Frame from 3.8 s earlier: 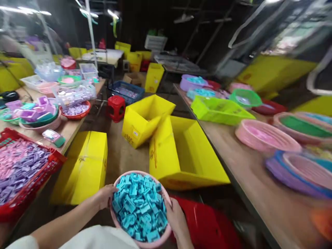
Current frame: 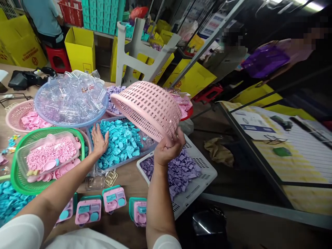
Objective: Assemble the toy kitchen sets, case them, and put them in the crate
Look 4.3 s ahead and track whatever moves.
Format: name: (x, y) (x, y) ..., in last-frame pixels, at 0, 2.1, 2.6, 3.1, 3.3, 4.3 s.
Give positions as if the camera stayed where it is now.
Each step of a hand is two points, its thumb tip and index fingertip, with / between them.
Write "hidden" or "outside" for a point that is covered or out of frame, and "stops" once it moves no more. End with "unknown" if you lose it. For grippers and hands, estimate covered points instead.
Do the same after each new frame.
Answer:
right hand: (167, 138)/(165, 137) outside outside (124, 215)/(125, 211) outside (134, 243)/(131, 231)

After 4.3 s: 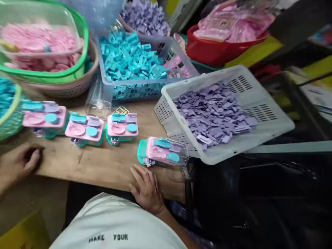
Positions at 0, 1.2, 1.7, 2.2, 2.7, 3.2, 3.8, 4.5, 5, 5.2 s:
toy kitchen set with clear lid: (158, 152) (158, 152) (158, 152) (158, 152) (159, 146) (156, 144) (156, 161) (167, 168) (162, 143) (160, 137)
clear plastic cover: (175, 154) (205, 184) (196, 191) (191, 194) (174, 179) (173, 184) (241, 218) (193, 159) (199, 199) (176, 197)
right hand: (132, 183)/(131, 170) (205, 194)/(211, 176) (184, 204)/(210, 176) (188, 229)/(214, 177) (162, 188)/(189, 167) (161, 195)/(189, 173) (226, 236)/(256, 196) (183, 182)/(197, 140) (191, 213)/(199, 179) (170, 211)/(180, 177)

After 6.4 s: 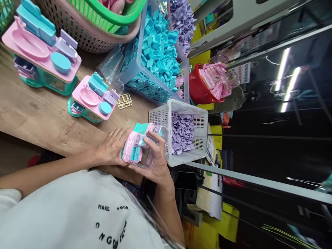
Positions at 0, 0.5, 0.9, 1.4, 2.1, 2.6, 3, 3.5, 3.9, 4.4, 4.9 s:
clear plastic cover: (144, 151) (141, 150) (141, 151) (141, 150) (140, 150) (138, 150) (137, 149) (139, 150) stops
right hand: (129, 166)/(143, 139) (128, 163)/(141, 144) (128, 169)/(141, 139) (130, 163)/(140, 137) (129, 165)/(132, 134) (128, 166)/(128, 135) (126, 167)/(135, 130) (130, 160)/(131, 138) (133, 161)/(128, 144) (132, 162)/(128, 146) (133, 161)/(129, 141)

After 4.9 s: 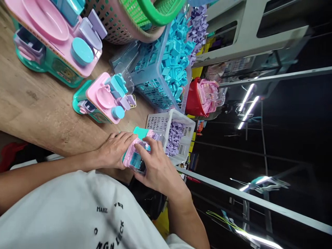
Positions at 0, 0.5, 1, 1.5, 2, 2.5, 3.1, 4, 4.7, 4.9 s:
pink and teal toy kitchen set: (134, 155) (135, 152) (135, 152) (136, 153) (135, 153) (134, 155) (137, 154) (140, 157) (139, 161) (137, 164)
clear plastic cover: (140, 158) (147, 156) (149, 158) (151, 160) (149, 160) (150, 161) (151, 159) (154, 164) (155, 170) (152, 171)
left hand: (127, 162)/(136, 138) (129, 162)/(137, 137) (127, 162)/(138, 137) (135, 147)/(135, 135) (133, 150)/(137, 137) (123, 171)/(137, 137) (127, 162)/(138, 139) (128, 170)/(143, 139) (125, 171)/(141, 142) (121, 177)/(136, 137)
right hand: (134, 166)/(134, 146) (132, 171)/(163, 144) (131, 167)/(153, 148) (133, 168)/(151, 149) (132, 168)/(149, 146) (131, 170)/(147, 145) (133, 171)/(155, 150) (134, 176)/(156, 151) (128, 177)/(154, 155) (128, 179)/(152, 154)

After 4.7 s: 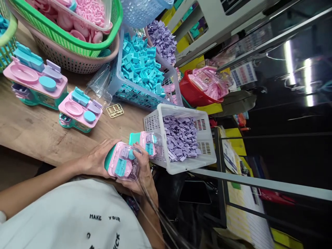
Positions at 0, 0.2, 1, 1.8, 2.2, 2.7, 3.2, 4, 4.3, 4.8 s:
pink and teal toy kitchen set: (119, 160) (116, 162) (115, 160) (127, 159) (129, 159) (134, 130) (131, 119) stops
clear plastic cover: (128, 163) (127, 166) (123, 162) (128, 156) (130, 156) (137, 126) (136, 115) stops
clear plastic cover: (101, 90) (101, 90) (101, 90) (101, 90) (101, 90) (101, 90) (99, 95) (129, 133) (129, 143) (119, 151)
left hand: (116, 177)/(123, 143) (111, 183)/(118, 139) (112, 182)/(121, 142) (119, 178)/(127, 136) (123, 182)/(124, 130) (131, 141)/(129, 119) (92, 112)/(91, 94) (138, 148)/(131, 141) (135, 149)/(130, 146) (77, 121)/(69, 97)
right hand: (115, 181)/(132, 152) (115, 184)/(133, 152) (108, 182)/(134, 152) (114, 186)/(144, 152) (131, 176)/(139, 158) (127, 143)/(150, 136) (110, 125)/(105, 113) (144, 151)/(138, 138) (124, 171)/(157, 138) (114, 168)/(133, 143)

